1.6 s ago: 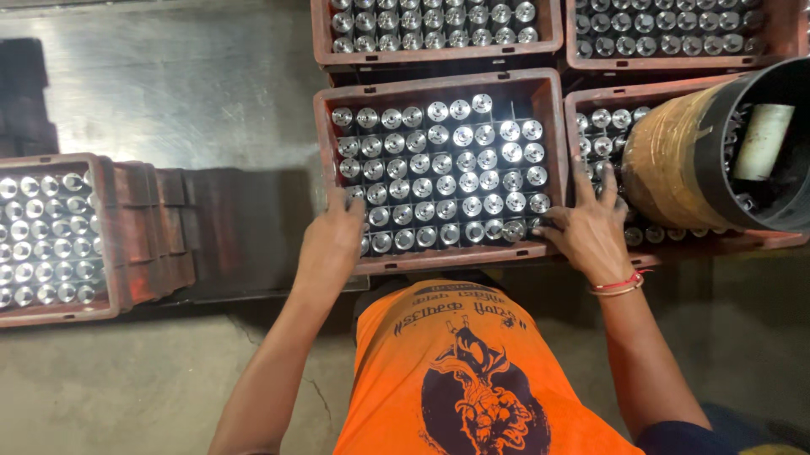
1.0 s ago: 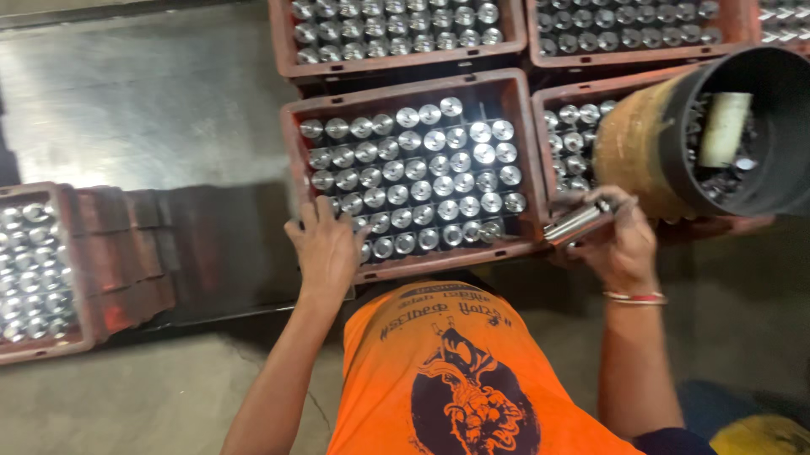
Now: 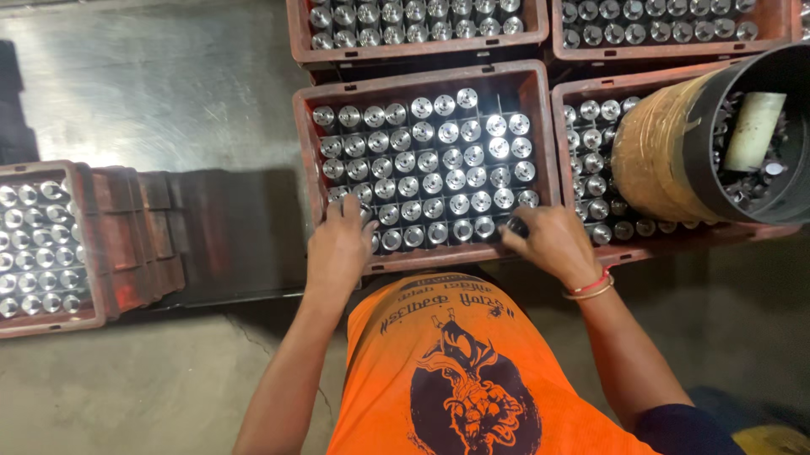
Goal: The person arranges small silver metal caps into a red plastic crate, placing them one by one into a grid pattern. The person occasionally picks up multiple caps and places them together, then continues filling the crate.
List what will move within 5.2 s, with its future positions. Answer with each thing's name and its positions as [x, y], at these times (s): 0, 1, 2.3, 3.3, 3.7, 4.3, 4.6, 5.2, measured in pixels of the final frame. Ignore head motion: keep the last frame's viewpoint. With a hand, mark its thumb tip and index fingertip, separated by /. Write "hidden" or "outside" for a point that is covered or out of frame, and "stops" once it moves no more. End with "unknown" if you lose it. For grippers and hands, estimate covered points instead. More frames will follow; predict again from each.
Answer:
silver metal cylinder: [513, 227] [535, 220] hidden hidden hidden [508, 223] stops
silver metal cylinder: [370, 240] [348, 235] hidden hidden hidden hidden hidden [367, 241]
left hand: [375, 224]/[353, 198] [357, 234]/[355, 218] [387, 244]/[378, 231] [407, 252]/[407, 229] [416, 243]/[414, 223] [423, 245]/[411, 222] [410, 237]/[404, 225] [343, 242]/[336, 241]
right hand: [497, 233]/[516, 223] [542, 213]/[531, 200] [472, 236]/[474, 218] [448, 236]/[461, 221] [446, 234]/[455, 222] [456, 243]/[448, 214] [443, 237]/[447, 226] [402, 230]/[404, 212]

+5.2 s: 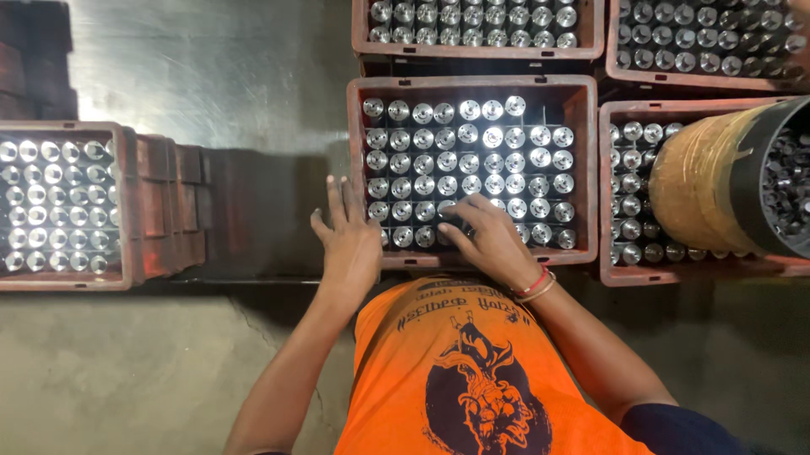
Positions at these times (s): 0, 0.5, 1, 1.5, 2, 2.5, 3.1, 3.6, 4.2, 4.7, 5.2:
silver metal cylinder: [449, 229] [428, 215] [413, 167] [381, 231] hidden hidden hidden hidden hidden hidden hidden
handful of small dark metal caps: hidden hidden hidden hidden hidden [753, 188] [781, 185] outside [560, 195] [349, 231] [364, 202]
left hand: [376, 235]/[368, 233] [368, 196]/[377, 185] [286, 215]/[286, 204] [302, 225]/[296, 212] [438, 215]/[426, 176] [773, 225]/[773, 193] [787, 190]/[774, 186] outside [583, 191]/[582, 201] [350, 198]/[363, 213] [358, 166]/[369, 180]
right hand: [439, 229]/[442, 212] [411, 223]/[406, 199] [399, 165]/[415, 180] [374, 230]/[389, 231] [469, 244]/[479, 230] outside outside outside [613, 206]/[620, 188] [355, 93]/[360, 88] [377, 129]/[370, 111]

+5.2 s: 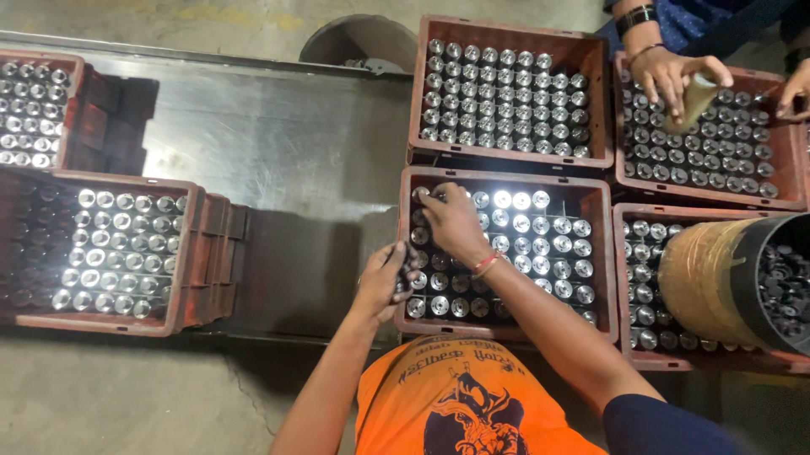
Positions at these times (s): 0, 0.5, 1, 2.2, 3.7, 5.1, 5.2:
handful of small dark metal caps: [405, 274] [427, 257] [423, 255] [404, 262] [391, 273] [404, 289] [403, 290]
left hand: [403, 243]/[411, 256] [425, 228]/[437, 240] [422, 237]/[429, 233] [401, 236]/[405, 245] [390, 251]/[395, 252] [414, 268]/[420, 288] [413, 268]/[419, 288]
right hand: [425, 213]/[420, 197] [443, 194]/[444, 191] [441, 213]/[441, 200] [427, 237]/[417, 225] [410, 266]/[412, 244] [416, 281]/[414, 274] [418, 281]/[417, 274]

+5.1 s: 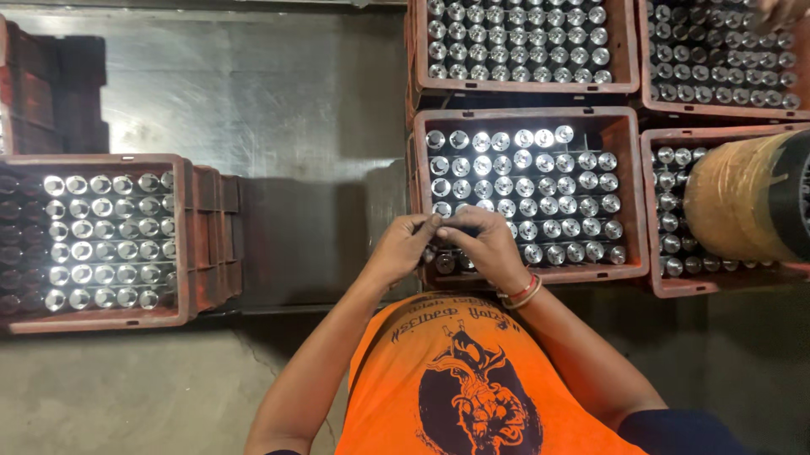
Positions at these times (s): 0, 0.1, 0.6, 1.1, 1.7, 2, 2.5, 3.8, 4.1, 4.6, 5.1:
handful of small dark metal caps: [428, 243] [427, 243] [387, 244] [422, 247] [421, 251] [420, 260] [431, 282] [441, 316] [446, 315] [463, 316] [455, 311]
left hand: [437, 219]/[443, 240] [436, 219]/[442, 239] [382, 224]/[393, 226] [424, 218]/[430, 223] [418, 220]/[426, 229] [412, 231]/[425, 239] [436, 257]/[441, 265] [441, 291]/[448, 304] [438, 284]/[451, 295] [470, 294]/[469, 317] [463, 292]/[461, 310]
right hand: [443, 233]/[439, 226] [446, 232]/[443, 224] [448, 257]/[457, 258] [431, 247]/[433, 225] [427, 258]/[425, 238] [426, 279]/[427, 259] [456, 231]/[458, 214] [446, 261]/[440, 261] [461, 294]/[447, 279] [460, 164]/[461, 155] [452, 161]/[454, 150]

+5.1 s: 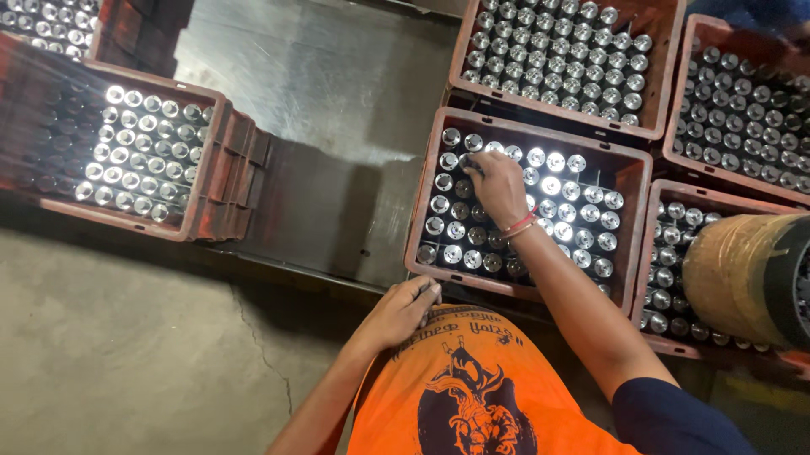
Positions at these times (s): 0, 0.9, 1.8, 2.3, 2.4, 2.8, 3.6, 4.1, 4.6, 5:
handful of small dark metal caps: [427, 303] [441, 303] [429, 286] [432, 286] [432, 291] [427, 294] [432, 303] [427, 306] stops
left hand: [438, 287]/[433, 304] [450, 288]/[446, 305] [433, 270]/[434, 274] [437, 279]/[441, 278] [437, 280]/[443, 282] [433, 283]/[438, 290] [437, 286]/[440, 296] [433, 292]/[434, 300] stops
right hand: [462, 164]/[467, 154] [452, 220]/[454, 211] [439, 283]/[440, 267] [468, 213]/[467, 207] [465, 203]/[463, 200] [463, 225]/[457, 216] [463, 227]/[459, 224] [459, 244]/[453, 236] [470, 245]/[464, 243] [475, 254]/[474, 252]

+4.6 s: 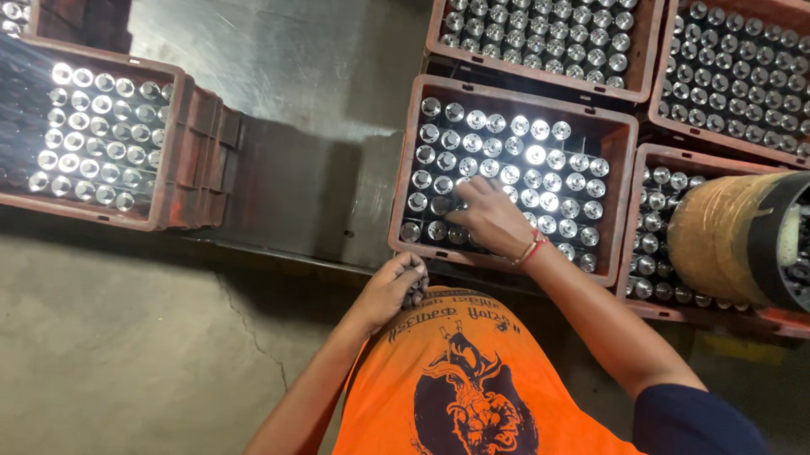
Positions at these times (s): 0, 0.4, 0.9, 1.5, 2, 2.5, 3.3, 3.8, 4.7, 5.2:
handful of small dark metal caps: [414, 286] [410, 288] [413, 281] [415, 287] [424, 282] [421, 277] [419, 258] [426, 240] [417, 226] [433, 250]
left hand: [422, 268]/[420, 277] [416, 271]/[418, 279] [416, 270]/[413, 269] [415, 272]/[423, 268] [431, 285]/[436, 281] [425, 267]/[442, 251] [436, 267]/[434, 266] [439, 251]/[439, 252] [432, 224]/[429, 217] [436, 257]/[441, 258]
right hand: [455, 220]/[448, 218] [460, 229]/[459, 226] [422, 284]/[415, 260] [442, 235]/[441, 234] [434, 236]/[433, 234] [442, 278]/[432, 259] [469, 113]/[475, 109] [480, 133]/[473, 111] [441, 176]/[447, 175] [474, 138]/[476, 136]

